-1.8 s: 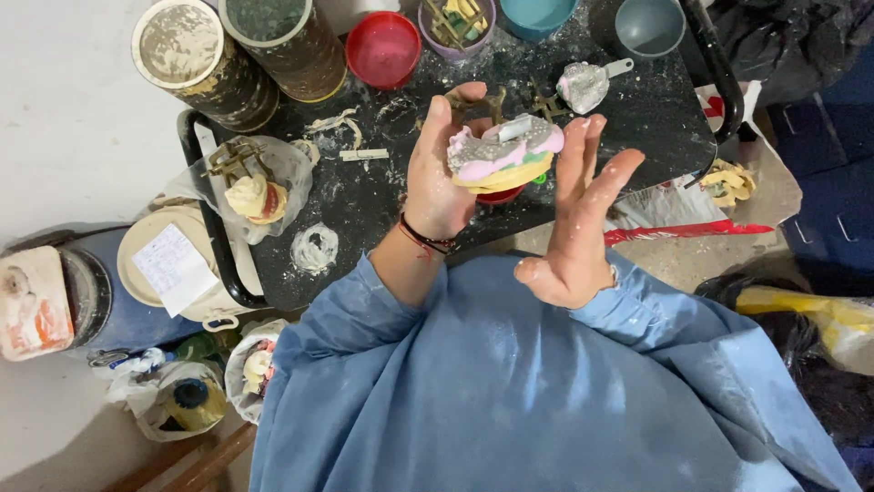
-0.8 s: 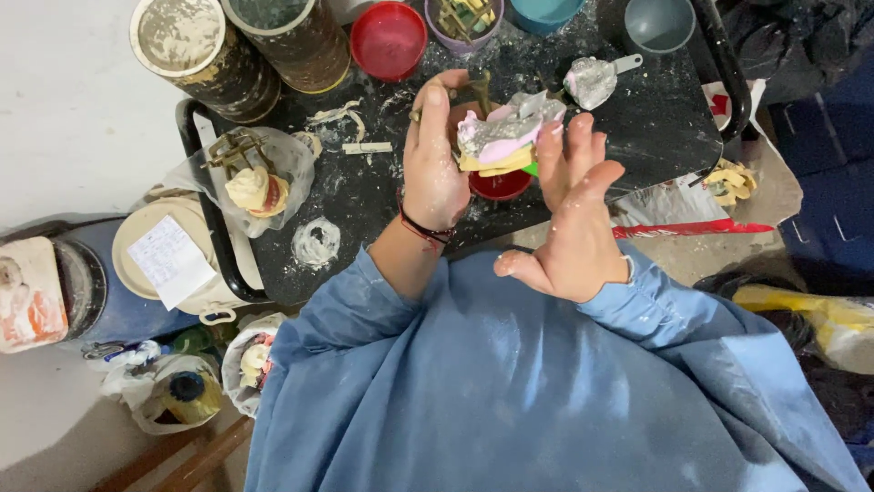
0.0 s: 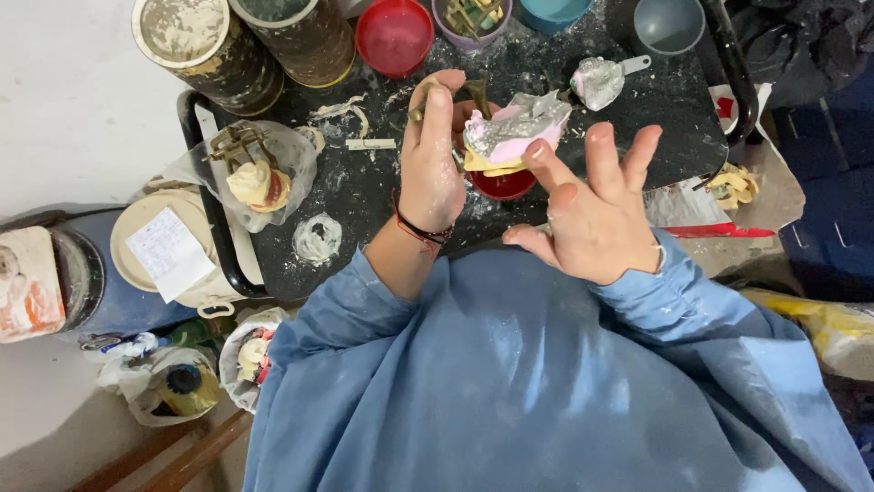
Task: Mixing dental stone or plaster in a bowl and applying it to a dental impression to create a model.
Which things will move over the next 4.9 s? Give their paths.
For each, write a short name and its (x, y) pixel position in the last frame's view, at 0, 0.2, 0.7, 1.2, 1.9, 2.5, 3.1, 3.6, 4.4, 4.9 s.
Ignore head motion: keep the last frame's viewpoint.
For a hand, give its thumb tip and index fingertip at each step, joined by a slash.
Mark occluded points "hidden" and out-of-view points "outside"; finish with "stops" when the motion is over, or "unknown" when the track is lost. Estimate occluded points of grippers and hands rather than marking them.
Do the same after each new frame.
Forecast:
brass articulator with dental cast and pink impression tray: (508, 133) (503, 124) (535, 113) (532, 103) (525, 110) (524, 109) (526, 113) (526, 123) (520, 121) (516, 120)
left hand: (437, 91)/(463, 81) (433, 94)/(452, 85) (492, 127)/(465, 90) (521, 147)/(462, 108) (533, 182)/(474, 131) (538, 181)/(484, 131) (535, 186)/(471, 132) (529, 183)/(493, 119) (509, 159)/(497, 125) (520, 175)/(469, 107)
right hand: (507, 241)/(538, 148) (555, 238)/(575, 150) (540, 218)/(650, 121) (530, 242)/(632, 150) (562, 237)/(595, 117) (545, 254)/(643, 161) (545, 247)/(652, 166) (587, 247)/(696, 163) (586, 247)/(699, 160) (606, 225)/(707, 164)

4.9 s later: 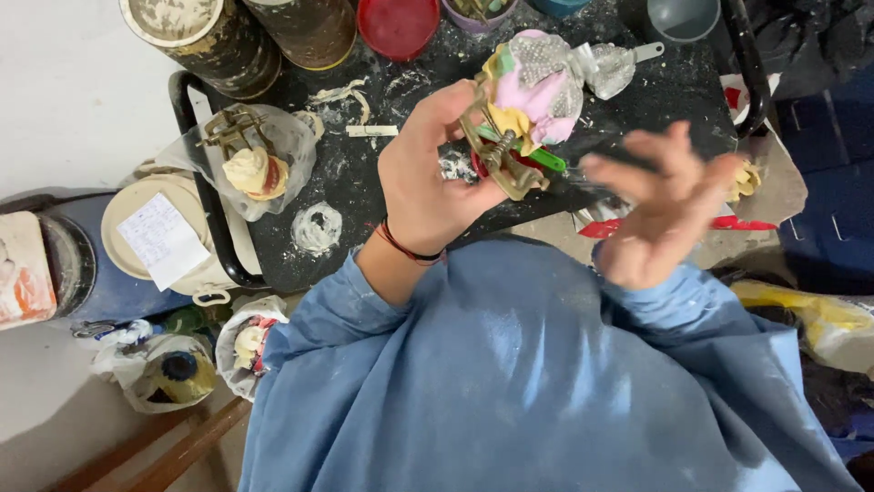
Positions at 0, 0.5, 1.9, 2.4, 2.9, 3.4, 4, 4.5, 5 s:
brass articulator with dental cast and pink impression tray: (526, 109) (482, 166) (478, 171) (470, 177) (464, 172) (469, 169) (460, 154) (462, 146) (467, 165)
left hand: (528, 167)/(477, 95) (466, 157)/(479, 88) (469, 136)/(551, 74) (445, 116)/(552, 66) (444, 117)/(545, 69) (441, 112)/(535, 55) (425, 108)/(480, 79) (424, 91)/(488, 66) (438, 103)/(532, 49)
right hand: (615, 220)/(726, 159) (687, 228)/(637, 148) (548, 256)/(535, 166) (569, 266)/(621, 184) (597, 247)/(680, 163) (549, 288)/(633, 208) (530, 278)/(537, 194) (501, 300)/(522, 273) (521, 288)/(551, 217)

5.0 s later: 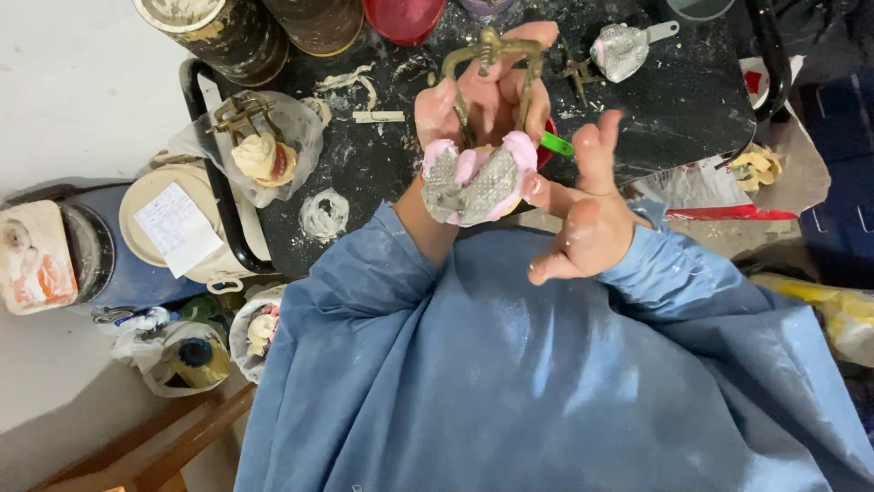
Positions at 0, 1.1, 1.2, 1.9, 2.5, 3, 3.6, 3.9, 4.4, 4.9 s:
brass articulator with dental cast and pink impression tray: (478, 153) (463, 119) (464, 118) (495, 91) (521, 109) (513, 121) (492, 182) (474, 208) (488, 214) (498, 195)
left hand: (448, 88)/(546, 32) (419, 72)/(474, 31) (417, 73)/(471, 29) (500, 109)/(413, 10) (543, 161)/(493, 112) (553, 186)/(486, 104) (474, 192)/(560, 71) (443, 214)/(588, 143) (453, 223)/(611, 169) (448, 202)/(574, 129)
right hand: (531, 279)/(563, 206) (514, 272)/(603, 174) (516, 261)/(610, 177) (682, 141)/(752, 80) (685, 162)/(729, 93) (684, 163)/(715, 97) (722, 179)/(646, 189) (667, 238)/(620, 236) (666, 252)/(611, 242) (826, 158)/(723, 141)

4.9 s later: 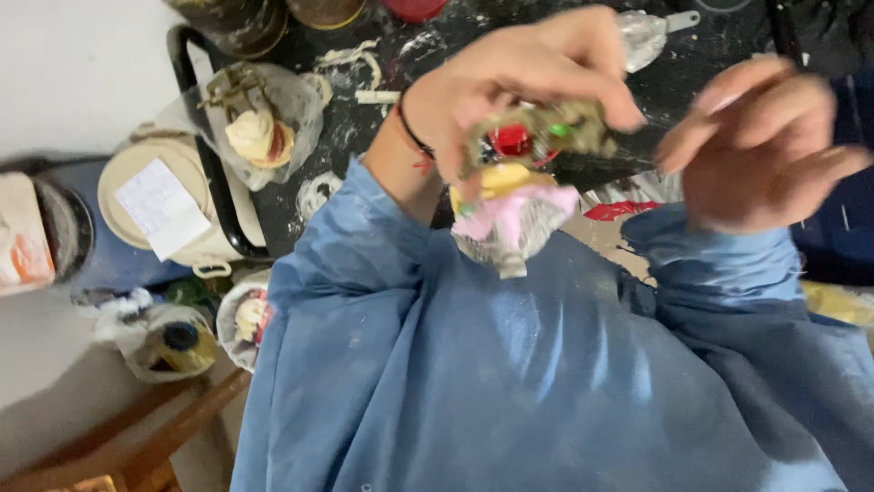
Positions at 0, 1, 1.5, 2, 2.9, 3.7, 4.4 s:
brass articulator with dental cast and pink impression tray: (516, 194) (690, 99) (697, 102) stops
green spatula: (553, 131) (553, 131) (553, 131) (553, 131) (553, 131) (559, 113) (564, 166)
left hand: (461, 199)/(600, 127) (678, 127)/(664, 63) (519, 142)/(555, 60) (524, 147)/(574, 86) (539, 189)/(570, 78) (466, 140)/(450, 85) (544, 157)/(565, 88)
right hand: (849, 166)/(739, 143) outside (646, 196)/(637, 218) (542, 221)/(552, 207) (606, 188)/(587, 130) (590, 138)/(581, 164) (590, 170)/(596, 206)

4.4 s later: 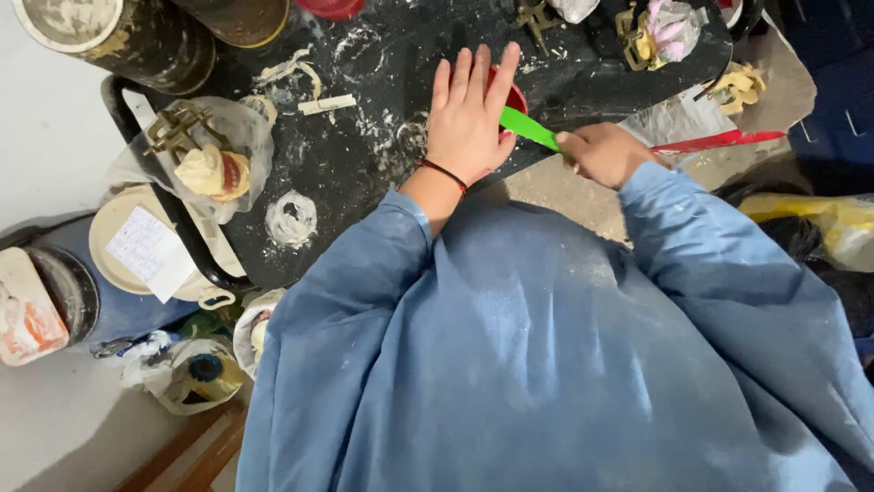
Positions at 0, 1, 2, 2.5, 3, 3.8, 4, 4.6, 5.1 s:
red mixing bowl: (507, 104) (507, 104) (464, 113) (571, 159) (782, 182) outside outside outside outside
green spatula: (530, 130) (540, 116) (509, 86) (608, 185) (798, 175) outside outside outside outside
left hand: (508, 124)/(511, 47) (510, 114)/(506, 32) (401, 87)/(440, 64) (542, 83)/(585, 110) (780, 147)/(795, 127) outside outside outside outside
right hand: (559, 129)/(573, 165) (579, 144)/(562, 120) (536, 125)/(534, 94) (653, 191)/(631, 176) (839, 210)/(830, 168) outside outside outside outside

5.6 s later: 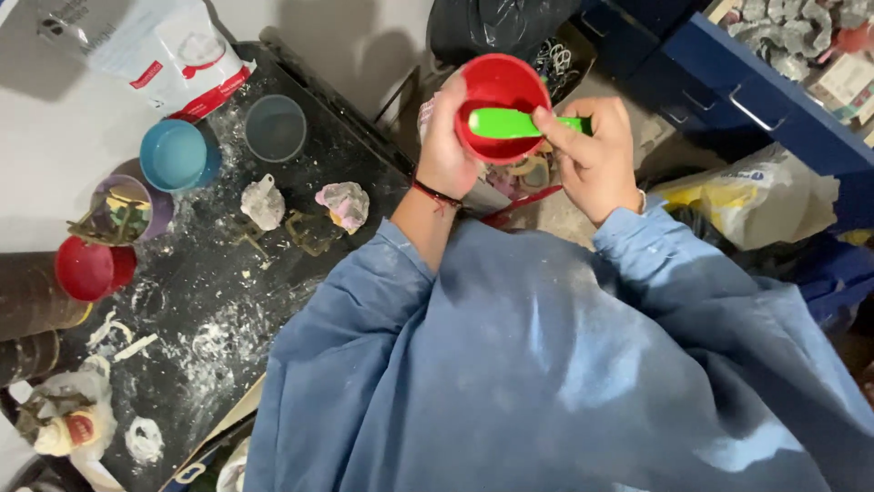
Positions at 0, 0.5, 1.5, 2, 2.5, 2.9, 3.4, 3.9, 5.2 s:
red mixing bowl: (500, 108) (515, 89) (381, 194) (324, 243) (339, 204) (363, 226) (357, 243) (295, 296) (247, 300)
green spatula: (519, 124) (557, 82) (546, 128) (377, 182) (475, 177) (529, 210) (570, 235) (587, 146) (291, 256)
left hand: (457, 83)/(493, 74) (530, 95)/(520, 51) (334, 215)/(345, 165) (334, 231)/(297, 206) (319, 222)/(294, 177) (325, 239)/(331, 196) (313, 256)/(329, 204) (251, 313)/(266, 259) (248, 334)/(230, 307)
right hand: (568, 129)/(539, 115) (583, 83)/(571, 63) (562, 151)/(574, 145) (419, 171)/(390, 169) (500, 207)/(500, 218) (561, 204)/(553, 191) (587, 258)/(578, 239) (562, 181)/(577, 176) (303, 278)/(298, 250)

